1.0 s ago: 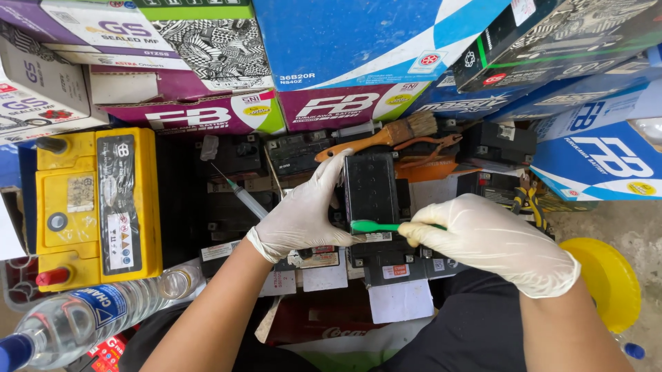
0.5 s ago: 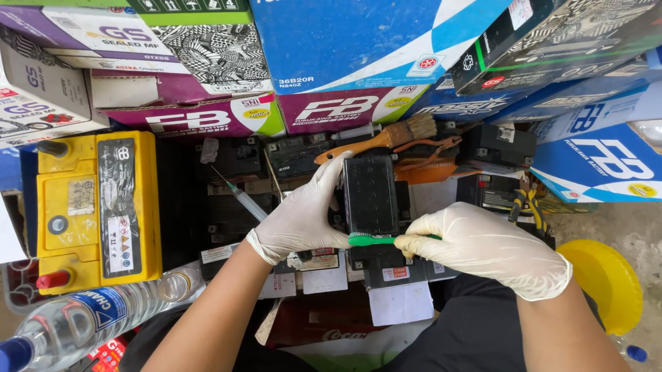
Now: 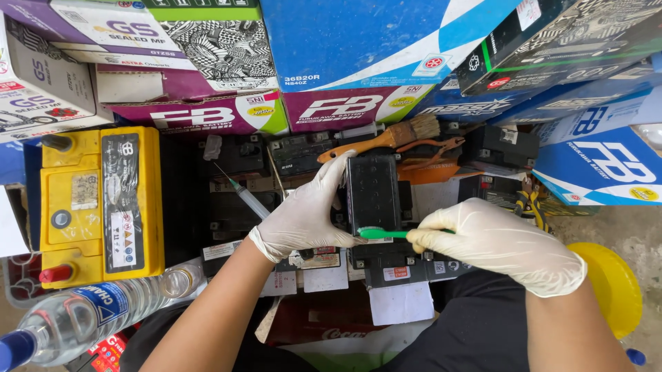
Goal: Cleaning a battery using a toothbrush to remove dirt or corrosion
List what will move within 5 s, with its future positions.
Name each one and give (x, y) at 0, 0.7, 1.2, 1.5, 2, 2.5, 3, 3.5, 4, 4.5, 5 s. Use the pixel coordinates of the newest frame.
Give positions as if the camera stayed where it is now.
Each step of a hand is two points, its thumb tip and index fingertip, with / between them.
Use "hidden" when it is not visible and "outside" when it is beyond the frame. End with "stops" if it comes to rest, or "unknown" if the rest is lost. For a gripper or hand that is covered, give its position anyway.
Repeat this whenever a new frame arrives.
green toothbrush: (394, 235) (386, 231) (389, 221) (387, 228) (396, 199) (391, 199) (384, 208) (390, 210) (386, 201) (387, 211) (391, 177)
right hand: (414, 240)/(416, 255) (402, 232)/(404, 252) (406, 224)/(411, 244) (402, 231)/(407, 255) (413, 204)/(414, 229) (407, 206)/(408, 229) (407, 214)/(403, 238) (412, 210)/(414, 243) (398, 208)/(414, 228) (401, 215)/(410, 240) (412, 194)/(397, 169)

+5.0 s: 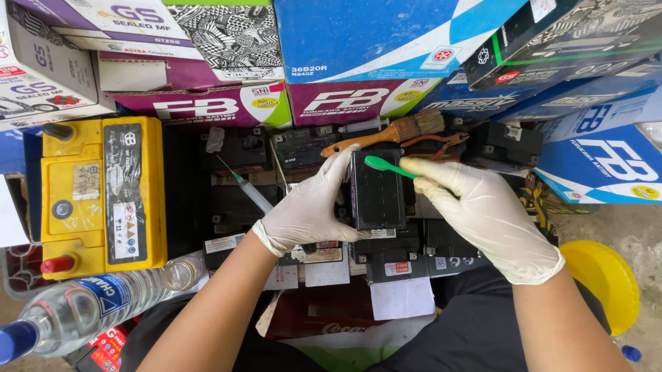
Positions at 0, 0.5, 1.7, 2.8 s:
green toothbrush: (398, 170) (388, 195) (390, 177) (388, 185)
right hand: (419, 188)/(405, 163) (412, 209)/(390, 188) (416, 192)/(397, 171) (424, 200)/(392, 178)

